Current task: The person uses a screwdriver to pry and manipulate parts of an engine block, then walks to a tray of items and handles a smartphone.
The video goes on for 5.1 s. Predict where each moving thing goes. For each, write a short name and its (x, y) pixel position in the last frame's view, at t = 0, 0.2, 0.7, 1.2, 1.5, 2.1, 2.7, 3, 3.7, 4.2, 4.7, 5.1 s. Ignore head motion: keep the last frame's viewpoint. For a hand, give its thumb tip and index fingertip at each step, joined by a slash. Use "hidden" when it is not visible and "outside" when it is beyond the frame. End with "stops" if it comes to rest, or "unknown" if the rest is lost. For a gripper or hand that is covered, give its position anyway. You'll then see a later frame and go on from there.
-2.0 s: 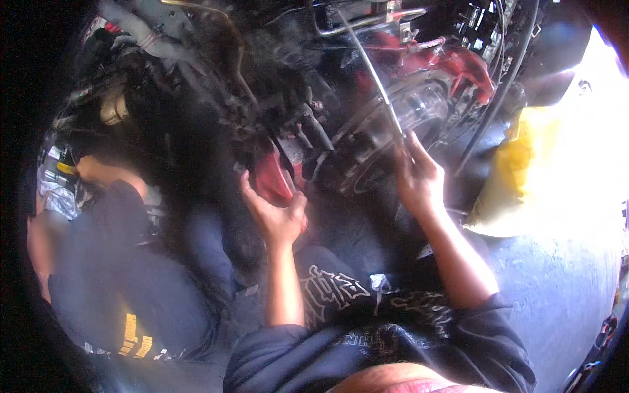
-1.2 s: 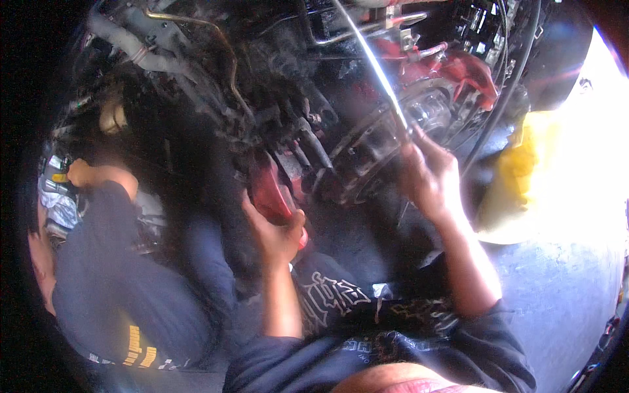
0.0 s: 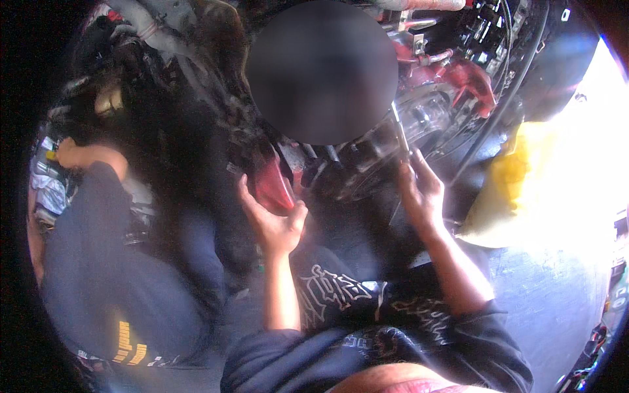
long screwdriver with orange handle: (397, 120) (419, 145) (512, 250) hidden hidden hidden hidden hidden (426, 120) (406, 114) (372, 84) (368, 66)
left hand: (295, 204)/(245, 177) (290, 200)/(239, 171) (284, 193)/(241, 168) (282, 189)/(244, 163) (285, 190)/(255, 161) (284, 189)/(253, 165) (281, 190)/(251, 164) (293, 198)/(253, 173) (294, 196)/(245, 174) (288, 194)/(241, 176) (294, 192)/(249, 177) (303, 193)/(255, 177)
right hand: (402, 166)/(410, 154) (421, 190)/(427, 169) (495, 267)/(502, 262) unknown

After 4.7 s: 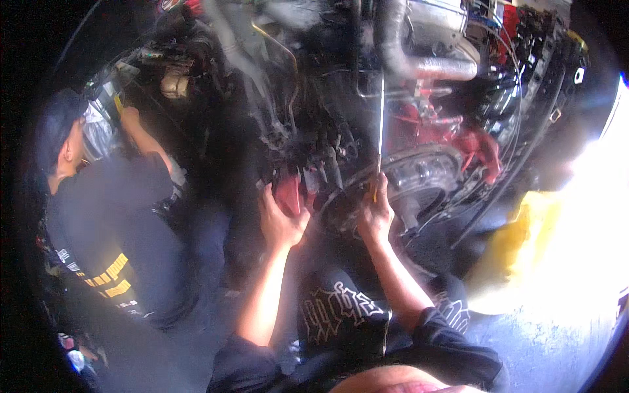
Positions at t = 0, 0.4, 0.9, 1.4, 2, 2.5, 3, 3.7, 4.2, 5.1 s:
long screwdriver with orange handle: (381, 133) (381, 118) (385, 121) (391, 113) (402, 122) (402, 116) (400, 119) (404, 122) (404, 113) (391, 98)
red plastic scoop: (289, 195) (293, 192) (299, 194) (301, 190) (299, 194) (300, 195) (301, 194) (303, 193) (307, 195) (310, 192)
left hand: (302, 206)/(270, 183) (308, 209)/(275, 185) (310, 209)/(276, 184) (313, 205)/(279, 180) (312, 211)/(278, 182) (312, 209)/(278, 182) (314, 208)/(280, 182) (315, 207)/(280, 179) (318, 212)/(284, 182) (323, 208)/(287, 181)
right hand: (369, 193)/(385, 170) (370, 177)/(386, 156) (370, 181)/(386, 163) (375, 170)/(391, 152) (386, 185)/(405, 167) (391, 180)/(409, 157) (389, 182)/(408, 157) (387, 186)/(401, 161) (385, 185)/(401, 160) (375, 166)/(396, 140)

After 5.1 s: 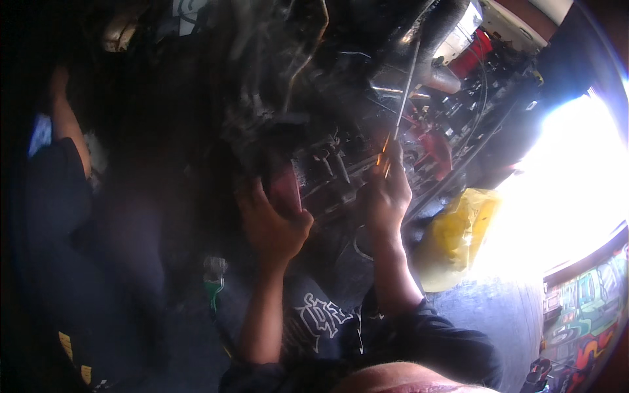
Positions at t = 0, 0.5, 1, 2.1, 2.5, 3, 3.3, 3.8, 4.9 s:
long screwdriver with orange handle: (404, 100) (397, 87) (395, 85) (384, 122) (375, 133) (451, 239) (404, 279) (419, 257) (382, 163)
red plastic scoop: (286, 191) (282, 191) (281, 191) (265, 182) (258, 182) (264, 183) (253, 180) (236, 187) (237, 184)
left hand: (300, 210)/(257, 175) (295, 210)/(251, 175) (291, 210)/(252, 176) (277, 201)/(243, 172) (273, 199)/(236, 169) (277, 197)/(238, 162) (270, 192)/(234, 159) (252, 200)/(214, 170) (251, 199)/(217, 171)
right hand: (375, 168)/(395, 143) (366, 141)/(390, 116) (354, 145)/(379, 117) (373, 179)/(385, 157) (366, 191)/(377, 167) (429, 276)/(437, 269) (389, 325)/(390, 323) (401, 297)/(408, 290) (381, 231)/(391, 209)

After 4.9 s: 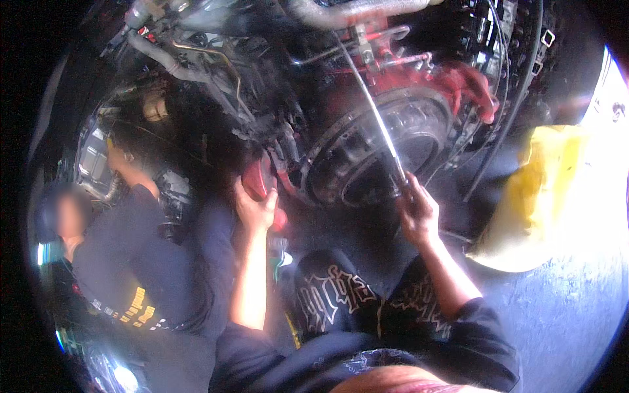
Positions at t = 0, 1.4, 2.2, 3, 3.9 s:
long screwdriver with orange handle: (380, 123) (394, 50) (353, 100) (371, 85) (350, 108)
left hand: (272, 189)/(241, 175) (273, 206)/(240, 183) (269, 198)/(238, 179) (272, 197)/(241, 178) (270, 203)/(240, 180)
right hand: (403, 200)/(409, 173) (464, 91)/(455, 67) (387, 156)/(390, 132) (420, 139)/(419, 111) (381, 177)/(387, 146)

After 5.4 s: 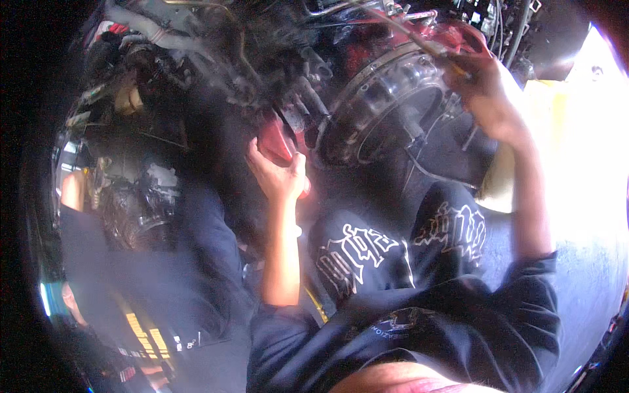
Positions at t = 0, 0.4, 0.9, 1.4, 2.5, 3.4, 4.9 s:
long screwdriver with orange handle: (413, 37) (386, 57) hidden hidden hidden (409, 68) (360, 49)
red plastic scoop: (278, 141) (279, 144) (278, 141) (270, 142) (266, 145) (279, 140) (288, 138)
right hand: (451, 75)/(447, 63) (416, 111)/(411, 90) (372, 118)/(376, 91) (437, 124)/(449, 100) (480, 226)/(484, 220) (439, 122)/(442, 95) (392, 121)/(388, 106)

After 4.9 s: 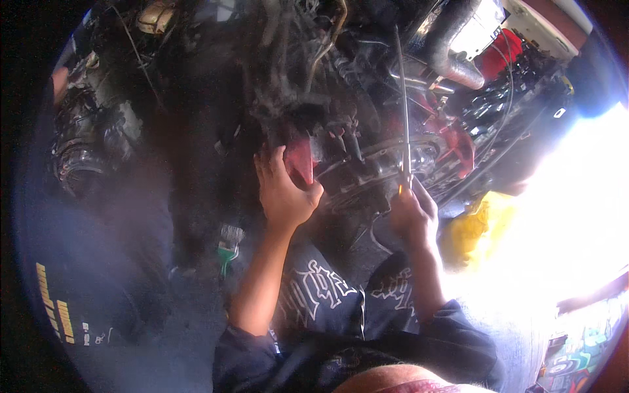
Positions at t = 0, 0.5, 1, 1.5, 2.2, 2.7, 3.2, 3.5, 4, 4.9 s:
long screwdriver with orange handle: (405, 123) (386, 115) (404, 114) (405, 111) (407, 116) (400, 115) (398, 102) (390, 95) (421, 115) (507, 121)
red plastic scoop: (299, 159) (304, 161) (297, 160) (298, 164) (299, 166) (307, 164) (293, 161) (284, 156) (267, 156) (263, 159)
left hand: (308, 180)/(281, 145) (310, 179)/(285, 143) (308, 180)/(280, 146) (309, 180)/(280, 146) (309, 186)/(279, 149) (314, 182)/(288, 147) (305, 181)/(278, 148) (297, 172)/(271, 145) (275, 172)/(249, 144) (272, 179)/(245, 143)
right hand: (403, 189)/(398, 175) (376, 161)/(365, 151) (392, 174)/(404, 154) (383, 165)/(397, 148) (381, 174)/(397, 156) (374, 160)/(394, 142) (378, 158)/(397, 136) (373, 159)/(388, 135) (409, 176)/(420, 151) (516, 155)/(517, 160)

